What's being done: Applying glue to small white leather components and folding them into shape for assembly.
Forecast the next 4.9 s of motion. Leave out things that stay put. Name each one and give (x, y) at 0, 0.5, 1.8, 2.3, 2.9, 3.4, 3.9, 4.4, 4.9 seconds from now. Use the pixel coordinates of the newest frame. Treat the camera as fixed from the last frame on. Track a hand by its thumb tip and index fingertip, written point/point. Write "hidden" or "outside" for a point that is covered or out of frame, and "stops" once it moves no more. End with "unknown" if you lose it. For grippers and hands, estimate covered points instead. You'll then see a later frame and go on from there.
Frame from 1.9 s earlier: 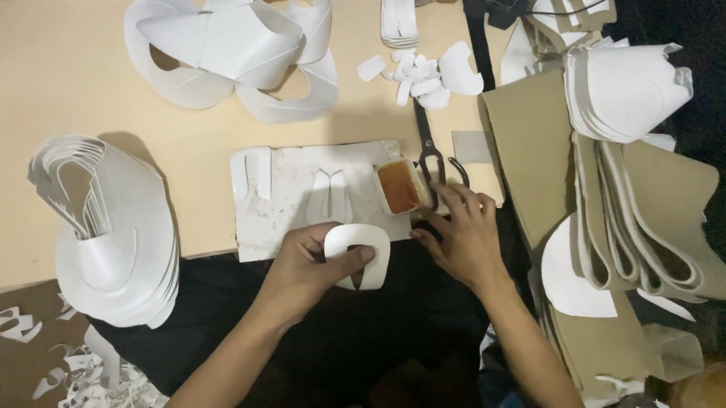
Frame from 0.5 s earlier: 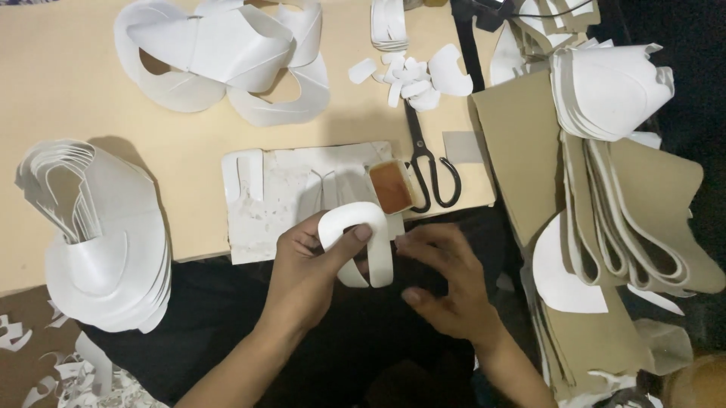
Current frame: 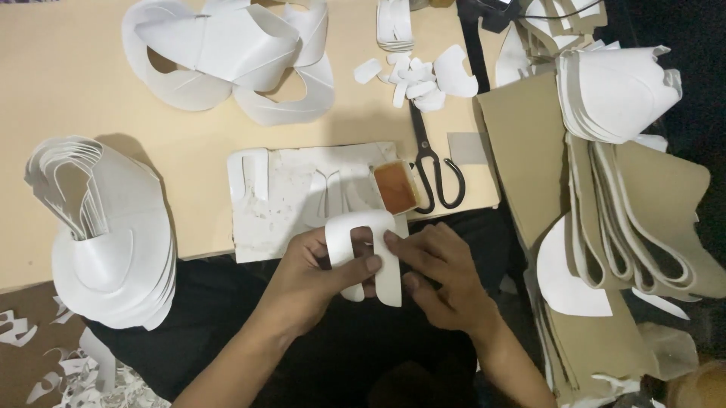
small tub of amber glue: (396, 188) (396, 188) (396, 188) (396, 188) (395, 188) (447, 176) stops
white U-shaped leather piece: (365, 250) (367, 243) (279, 174) (286, 152) (282, 163) stops
white U-shaped leather piece: (327, 195) (327, 195) (327, 195) (327, 195) (331, 197) (340, 197) (339, 186) (339, 194) (356, 186)
left hand: (378, 263)/(382, 238) (377, 249)/(383, 229) (283, 175)/(283, 164) (302, 164)/(259, 132) (349, 219)/(309, 185) (367, 223)/(339, 191) (348, 196)/(345, 192) (327, 207)/(336, 187) (367, 210)/(362, 191)
right hand: (407, 273)/(388, 241) (422, 259)/(392, 236) (433, 270)/(424, 252) (432, 264)/(427, 242) (378, 223)/(430, 160) (431, 195)/(499, 152) (432, 193)/(450, 173) (451, 204)/(459, 205) (452, 204)/(462, 213)

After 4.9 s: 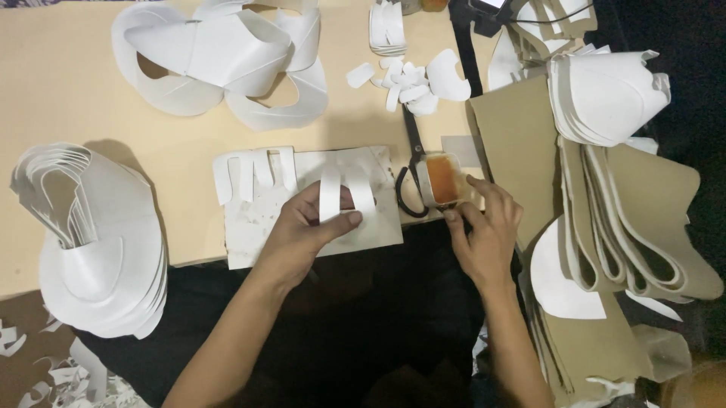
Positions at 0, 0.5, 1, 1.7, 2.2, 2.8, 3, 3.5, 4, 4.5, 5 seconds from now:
white U-shaped leather piece: (345, 194) (371, 243) (363, 285) (369, 280) (366, 262) (359, 269) (363, 268) (353, 250) (343, 241) (352, 236) (359, 270)
left hand: (359, 216)/(354, 196) (373, 245)/(375, 234) (377, 272)/(383, 268) (374, 262)/(378, 276) (352, 239)/(372, 242) (366, 257)/(370, 274) (365, 257)/(374, 264) (357, 238)/(357, 240) (350, 231)/(349, 219) (358, 235)/(356, 201) (358, 325)/(382, 255)
right hand: (445, 208)/(455, 217) (392, 252)/(429, 197) (407, 283)/(385, 255) (417, 279)/(390, 265) (393, 282)/(401, 257) (423, 271)/(394, 258) (414, 276)/(383, 260) (413, 271)/(385, 252) (403, 268)/(376, 252) (363, 270)/(432, 207) (379, 274)/(424, 202)

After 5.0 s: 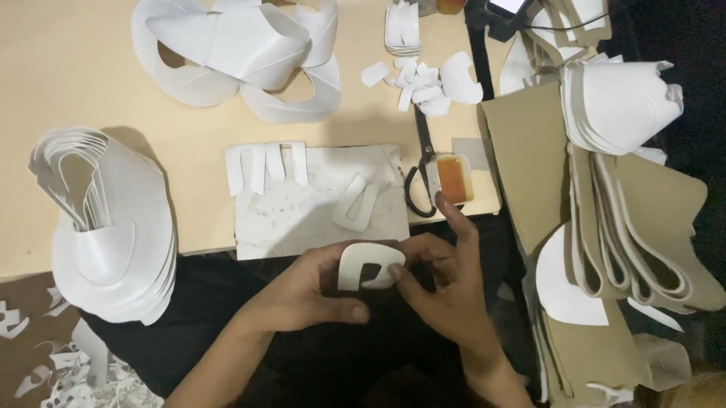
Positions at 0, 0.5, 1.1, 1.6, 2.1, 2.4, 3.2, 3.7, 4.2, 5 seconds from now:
white U-shaped leather piece: (371, 264) (360, 255) (360, 253) (376, 292) (375, 285) (371, 273) (359, 257) (360, 248) (353, 238) (324, 173)
left hand: (371, 317)/(395, 250) (370, 262)/(373, 263) (372, 254)/(370, 263) (389, 298)/(390, 296) (386, 284)/(392, 282) (379, 263)/(387, 260) (377, 263)/(376, 259) (382, 264)/(387, 252) (371, 243)/(378, 229) (335, 179)/(305, 181)
right hand: (391, 269)/(440, 199) (433, 196)/(451, 177) (453, 212)/(459, 206) (428, 285)/(403, 273) (432, 291)/(401, 277) (426, 283)/(396, 277) (406, 279)/(387, 245) (389, 277)/(394, 256) (412, 265)/(396, 260) (435, 264)/(416, 259)

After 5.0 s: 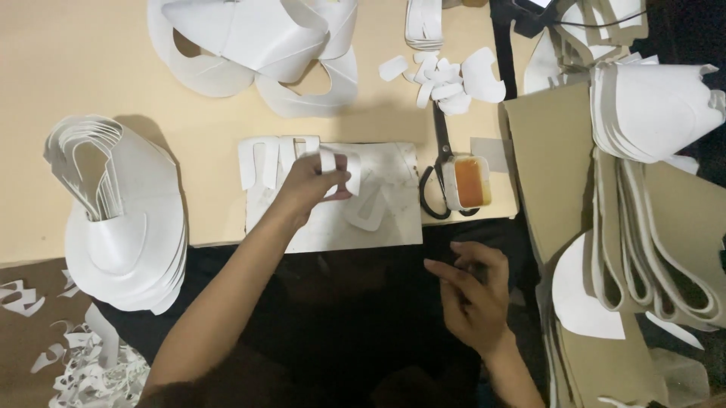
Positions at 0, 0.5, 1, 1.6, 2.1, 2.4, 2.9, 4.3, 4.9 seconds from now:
white U-shaped leather piece: (339, 172) (346, 151) (340, 164) stops
white U-shaped leather piece: (369, 205) (369, 205) (369, 205) (344, 211) (352, 222) (391, 250) (389, 288) (391, 278) (389, 285)
left hand: (349, 177)/(318, 178) (357, 162)/(315, 136) (362, 190)/(346, 165) (359, 229)/(356, 216) (369, 242)/(370, 220) (411, 273)/(408, 244) (398, 272)/(397, 268) (393, 251)/(399, 253) (393, 273)/(400, 280)
right hand: (449, 270)/(430, 265) (452, 265)/(441, 254) (458, 206)/(475, 188) (464, 220)/(475, 211) (481, 224)/(495, 229) (424, 252)/(461, 197) (420, 295)/(427, 250) (416, 307)/(420, 280) (444, 290)/(418, 270)

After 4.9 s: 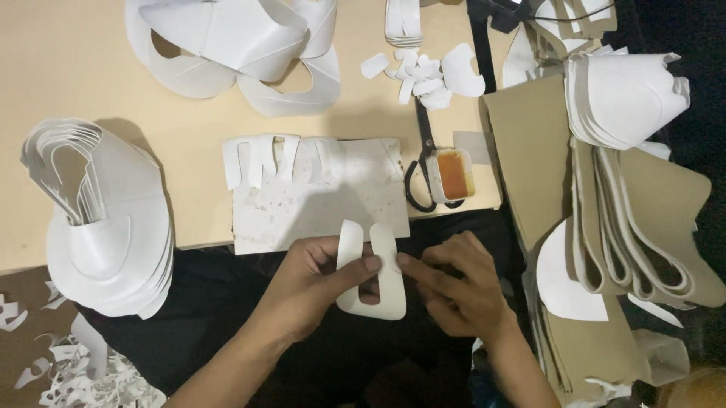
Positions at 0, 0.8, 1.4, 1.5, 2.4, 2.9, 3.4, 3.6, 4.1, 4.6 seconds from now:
white U-shaped leather piece: (372, 272) (372, 261) (378, 268) (369, 255) (371, 226) (375, 262) (378, 292) (375, 291) (381, 291) (370, 247)
left hand: (379, 262)/(386, 269) (387, 269)/(392, 262) (386, 270)/(389, 261) (381, 254)/(375, 250) (378, 224)/(379, 204) (381, 310)/(402, 237) (389, 290)/(392, 290) (387, 288)/(383, 292) (390, 292)/(398, 282) (379, 250)/(381, 243)
right hand: (429, 278)/(403, 259) (407, 292)/(410, 260) (433, 265)/(408, 256) (430, 272)/(407, 258) (390, 259)/(468, 208) (407, 266)/(457, 180) (416, 266)/(388, 267) (429, 270)/(404, 278) (431, 260)/(397, 271) (443, 199)/(455, 175)

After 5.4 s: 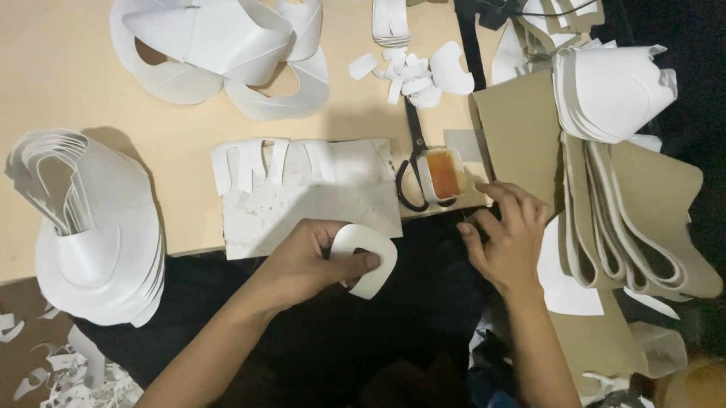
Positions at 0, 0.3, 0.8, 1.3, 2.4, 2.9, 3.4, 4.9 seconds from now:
white U-shaped leather piece: (365, 257) (380, 296) (371, 258) (367, 245) (347, 235) (341, 229) (369, 244) (355, 150)
left hand: (376, 261)/(380, 258) (393, 295)/(399, 290) (383, 252)/(387, 257) (384, 254)/(382, 254) (360, 228)/(364, 217) (350, 219)/(352, 216) (383, 252)/(382, 243) (454, 206)/(426, 142)
right hand: (457, 223)/(472, 227) (433, 292)/(396, 275) (435, 286)/(403, 254) (396, 271)/(409, 236) (420, 271)/(387, 258) (414, 281)/(387, 275) (383, 242)/(415, 173) (477, 189)/(459, 155)

